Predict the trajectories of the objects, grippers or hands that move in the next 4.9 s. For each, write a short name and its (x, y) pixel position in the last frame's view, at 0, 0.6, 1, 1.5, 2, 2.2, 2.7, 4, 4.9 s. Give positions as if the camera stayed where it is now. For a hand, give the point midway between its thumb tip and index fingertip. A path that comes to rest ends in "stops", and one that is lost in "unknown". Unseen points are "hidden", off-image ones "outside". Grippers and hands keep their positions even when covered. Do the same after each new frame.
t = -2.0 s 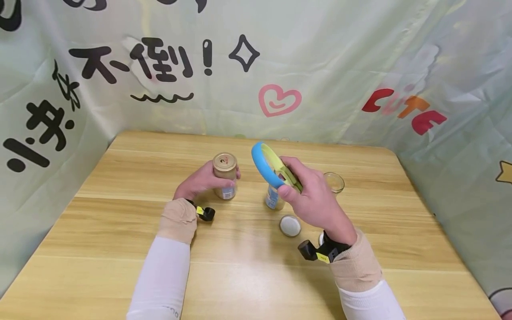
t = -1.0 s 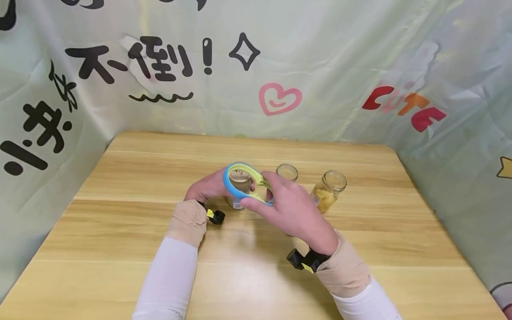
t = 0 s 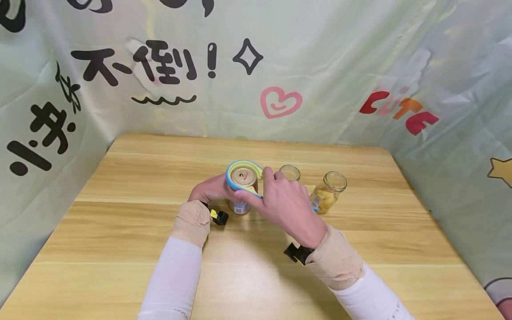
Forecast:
blue and green jar opener: (263, 187) (263, 186) (263, 186) (263, 186) (263, 186) (263, 186) (264, 185) (265, 194) (270, 203)
glass jar with beige contents: (242, 197) (243, 197) (243, 198) (242, 198) (242, 198) (243, 198) (243, 199) (241, 211) (245, 222)
gold jar lid with white underside: (244, 176) (244, 176) (245, 177) (243, 176) (244, 176) (244, 176) (245, 177) (244, 187) (248, 199)
left hand: (257, 193) (256, 191) (256, 192) (257, 193) (257, 192) (257, 192) (259, 193) (256, 200) (262, 213)
right hand: (258, 193) (257, 195) (258, 194) (256, 194) (256, 195) (257, 195) (259, 193) (260, 204) (267, 211)

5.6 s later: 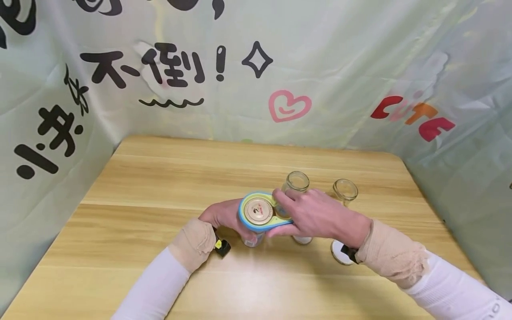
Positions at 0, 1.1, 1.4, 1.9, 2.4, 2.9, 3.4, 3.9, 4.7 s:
blue and green jar opener: (282, 213) (283, 213) (283, 213) (284, 214) (288, 223) (291, 231) (293, 241) (293, 251) (288, 259)
glass jar with beige contents: (254, 234) (253, 237) (252, 237) (253, 237) (254, 216) (257, 207) (255, 204) (253, 199) (251, 195)
gold jar lid with white underside: (258, 211) (257, 215) (256, 214) (256, 217) (260, 226) (264, 234) (266, 244) (267, 253) (263, 257)
left hand: (271, 226) (272, 233) (272, 233) (272, 232) (276, 228) (274, 220) (270, 212) (268, 201) (267, 196)
right hand: (278, 221) (278, 220) (279, 221) (281, 221) (285, 229) (284, 236) (285, 246) (286, 256) (282, 267)

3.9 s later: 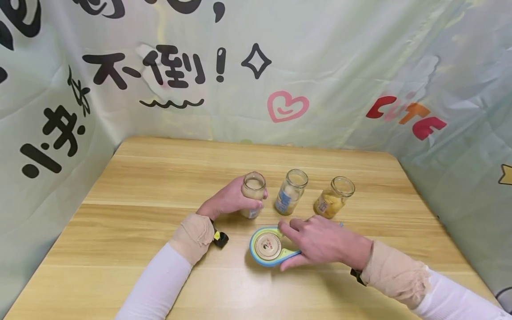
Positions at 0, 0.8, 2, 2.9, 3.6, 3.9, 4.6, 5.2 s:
blue and green jar opener: (293, 246) (288, 254) (287, 260) (285, 258) (284, 259) (285, 259) (285, 260) (295, 260)
gold jar lid with white underside: (268, 246) (264, 251) (259, 254) (257, 254) (247, 242) stops
right hand: (286, 251) (282, 262) (286, 259) (281, 258) (280, 258) (281, 259) (281, 261) (292, 262)

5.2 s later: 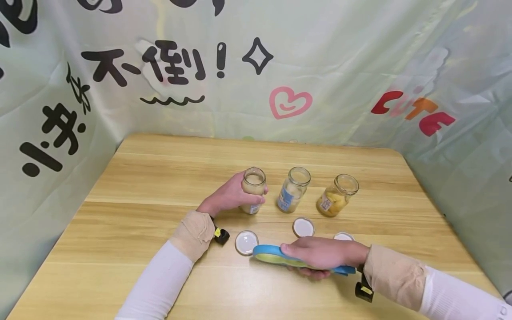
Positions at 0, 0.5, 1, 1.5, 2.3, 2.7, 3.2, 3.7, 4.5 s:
blue and green jar opener: (297, 260) (315, 252) (343, 245) (372, 244) (387, 238) stops
right hand: (294, 262) (319, 256) (349, 251) (377, 251) (387, 237) stops

